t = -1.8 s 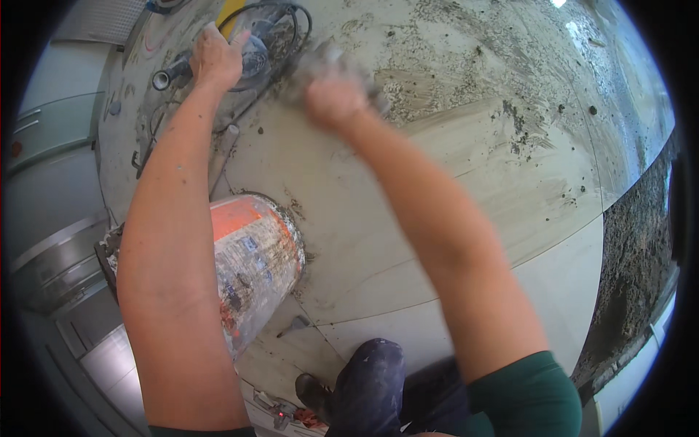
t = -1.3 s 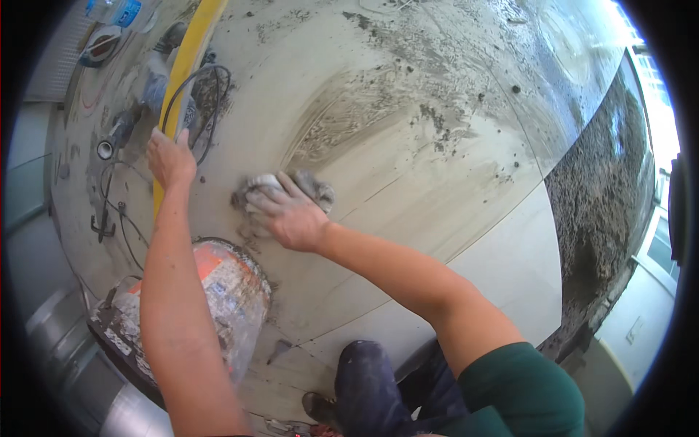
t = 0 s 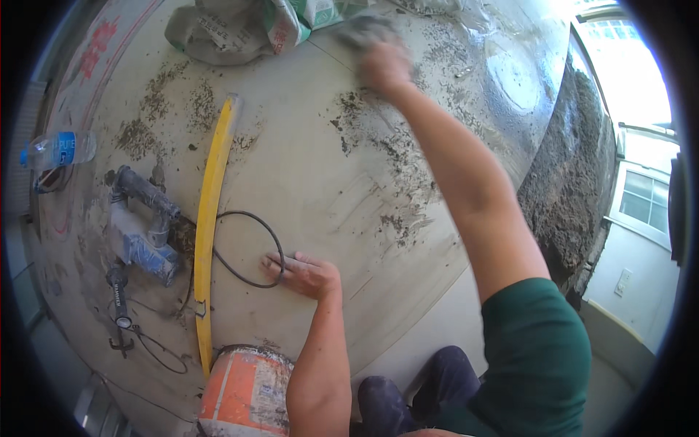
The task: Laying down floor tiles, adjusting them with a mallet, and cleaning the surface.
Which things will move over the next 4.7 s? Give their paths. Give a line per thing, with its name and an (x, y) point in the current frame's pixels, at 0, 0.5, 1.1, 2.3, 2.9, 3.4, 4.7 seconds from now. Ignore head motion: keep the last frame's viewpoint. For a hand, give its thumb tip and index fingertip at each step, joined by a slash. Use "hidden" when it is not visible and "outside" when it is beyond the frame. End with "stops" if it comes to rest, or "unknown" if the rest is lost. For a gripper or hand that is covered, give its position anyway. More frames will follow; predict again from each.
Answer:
dirty gray wiping rag: (366, 35) (327, 114) (431, 133) (478, 206) (525, 173) (409, 90) (534, 139)
left hand: (295, 253)/(267, 254) (283, 260)/(256, 264) unknown
right hand: (365, 56)/(362, 42) (319, 140)/(312, 109) (423, 145)/(424, 122) (471, 227)/(472, 209) (514, 184)/(520, 166) (401, 109)/(399, 90) (528, 145)/(530, 132)

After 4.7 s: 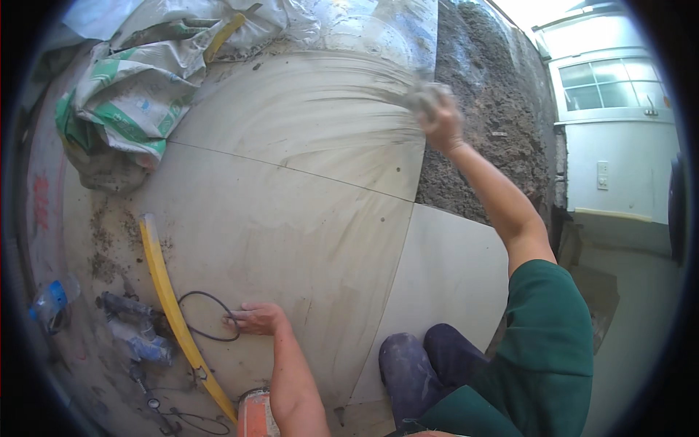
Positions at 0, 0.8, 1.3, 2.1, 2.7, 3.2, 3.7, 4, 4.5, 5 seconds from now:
dirty gray wiping rag: (426, 101) (365, 117) (465, 92) (461, 35) (356, 42) (324, 13) (479, 34) (398, 6) (453, 31) (346, 89)
left hand: (241, 305)/(223, 315) (240, 305)/(224, 315) (262, 246)/(241, 243) (335, 133)/(317, 116) (333, 138)/(313, 119) (347, 129)/(327, 113) (338, 132)/(317, 116) (339, 133)/(319, 117) (339, 134)/(318, 118) (332, 135)/(314, 118)
right hand: (422, 109)/(418, 96) (360, 141)/(352, 112) (458, 92)/(463, 85) (457, 38)/(460, 32) (357, 50)/(345, 35) (310, 9)/(308, 1) (475, 31)/(479, 25) (386, 6)/outside (456, 23)/(461, 23) (349, 95)/(338, 81)

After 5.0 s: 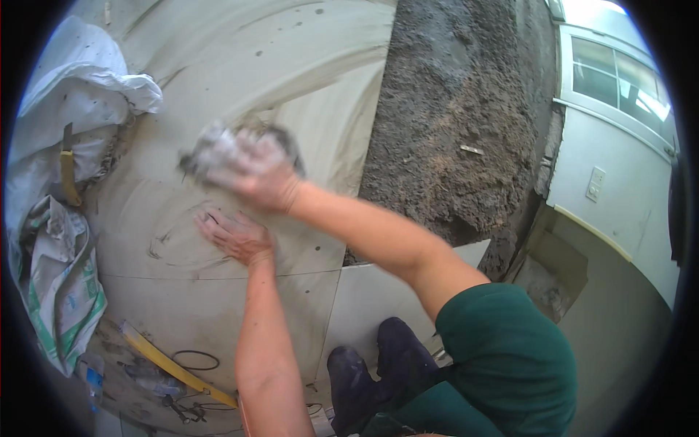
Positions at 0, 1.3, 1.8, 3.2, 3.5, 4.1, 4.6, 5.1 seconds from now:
dirty gray wiping rag: (235, 153) (337, 177) (280, 75) (410, 273) (412, 270) (414, 276) (412, 286) (396, 320)
left hand: (237, 212)/(208, 209) (241, 194)/(212, 191) (247, 196)/(214, 193) (348, 278)/(321, 274) (353, 279)/(330, 271) (361, 276)/(342, 271) (337, 332)/(317, 331) (338, 331)/(321, 330)
right hand: (235, 177)/(213, 167) (359, 186)/(377, 151) (272, 104)/(269, 60) (394, 272)/(421, 274) (392, 275)/(419, 271) (396, 283)/(416, 272) (397, 288)/(415, 276) (384, 322)/(402, 316)

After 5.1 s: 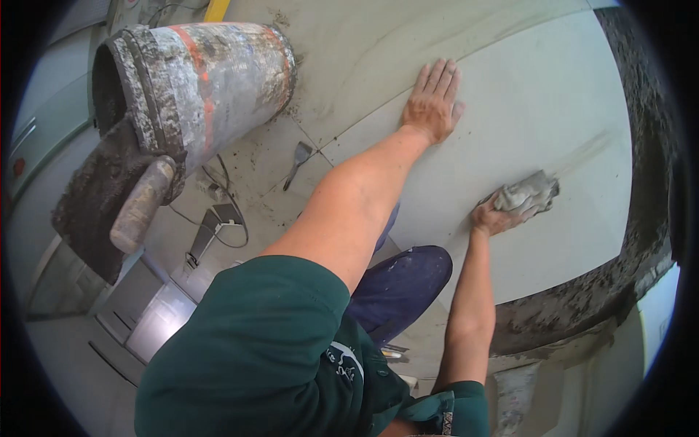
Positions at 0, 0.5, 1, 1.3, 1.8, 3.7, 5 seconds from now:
dirty gray wiping rag: (525, 193) (528, 189) (330, 162) (433, 187) (458, 260) (364, 279) (364, 279)
left hand: (462, 106)/(455, 70) (448, 98)/(436, 57) (291, 187)/(289, 165) (296, 187)/(293, 161) (344, 161)/(343, 122) (137, 270)/(145, 270) (125, 65)/(121, 59)
right hand: (499, 187)/(535, 198) (511, 177)/(541, 186) (332, 196)/(322, 178) (407, 214)/(422, 199) (434, 262)/(450, 263) (291, 357)/(307, 351) (77, 238)/(87, 242)

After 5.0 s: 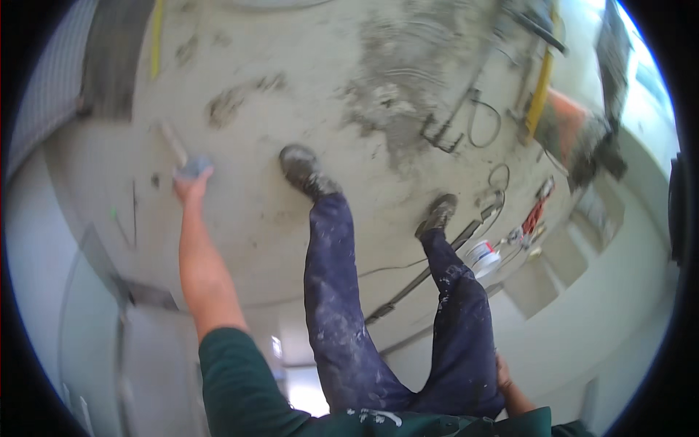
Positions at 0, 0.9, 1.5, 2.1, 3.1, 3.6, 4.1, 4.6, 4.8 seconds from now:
gray rubber mallet with wooden handle: (187, 161) (567, 345) (578, 305) (595, 207) (591, 161) (590, 165) (588, 161) (587, 147) (587, 144)
left hand: (204, 169)/(170, 169) (519, 331)/(539, 302) (582, 253)/(577, 237) (563, 151)/(555, 139) (556, 122)/(552, 112) (556, 121)/(550, 111) (555, 121)/(550, 110) (560, 134)/(564, 117) (568, 112)/(573, 95)
right hand: (496, 348)/(481, 347) (495, 326)/(494, 323) (515, 320)/(510, 326) (563, 208)/(557, 209) (557, 158)/(552, 160) (556, 164)/(550, 165) (563, 159)/(556, 160) (568, 146)/(560, 148) (566, 145)/(558, 148)

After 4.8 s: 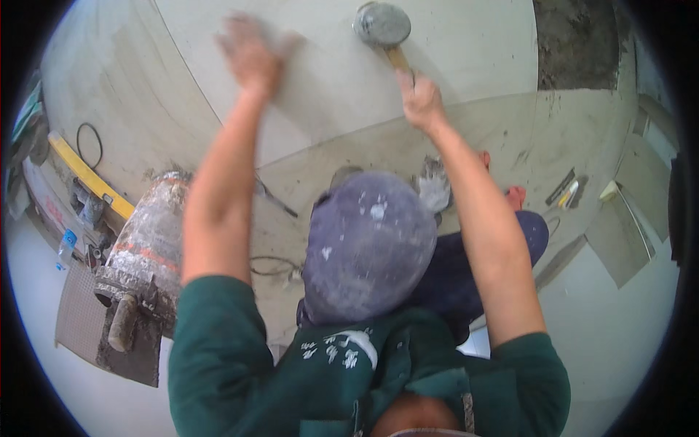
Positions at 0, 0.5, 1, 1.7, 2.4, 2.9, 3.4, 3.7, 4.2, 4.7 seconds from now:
gray rubber mallet with wooden handle: (386, 32) outside outside outside outside outside outside outside outside outside
left hand: (289, 36)/(238, 17) outside outside outside outside stops
right hand: (395, 73)/(403, 86) outside outside outside outside outside outside outside outside outside

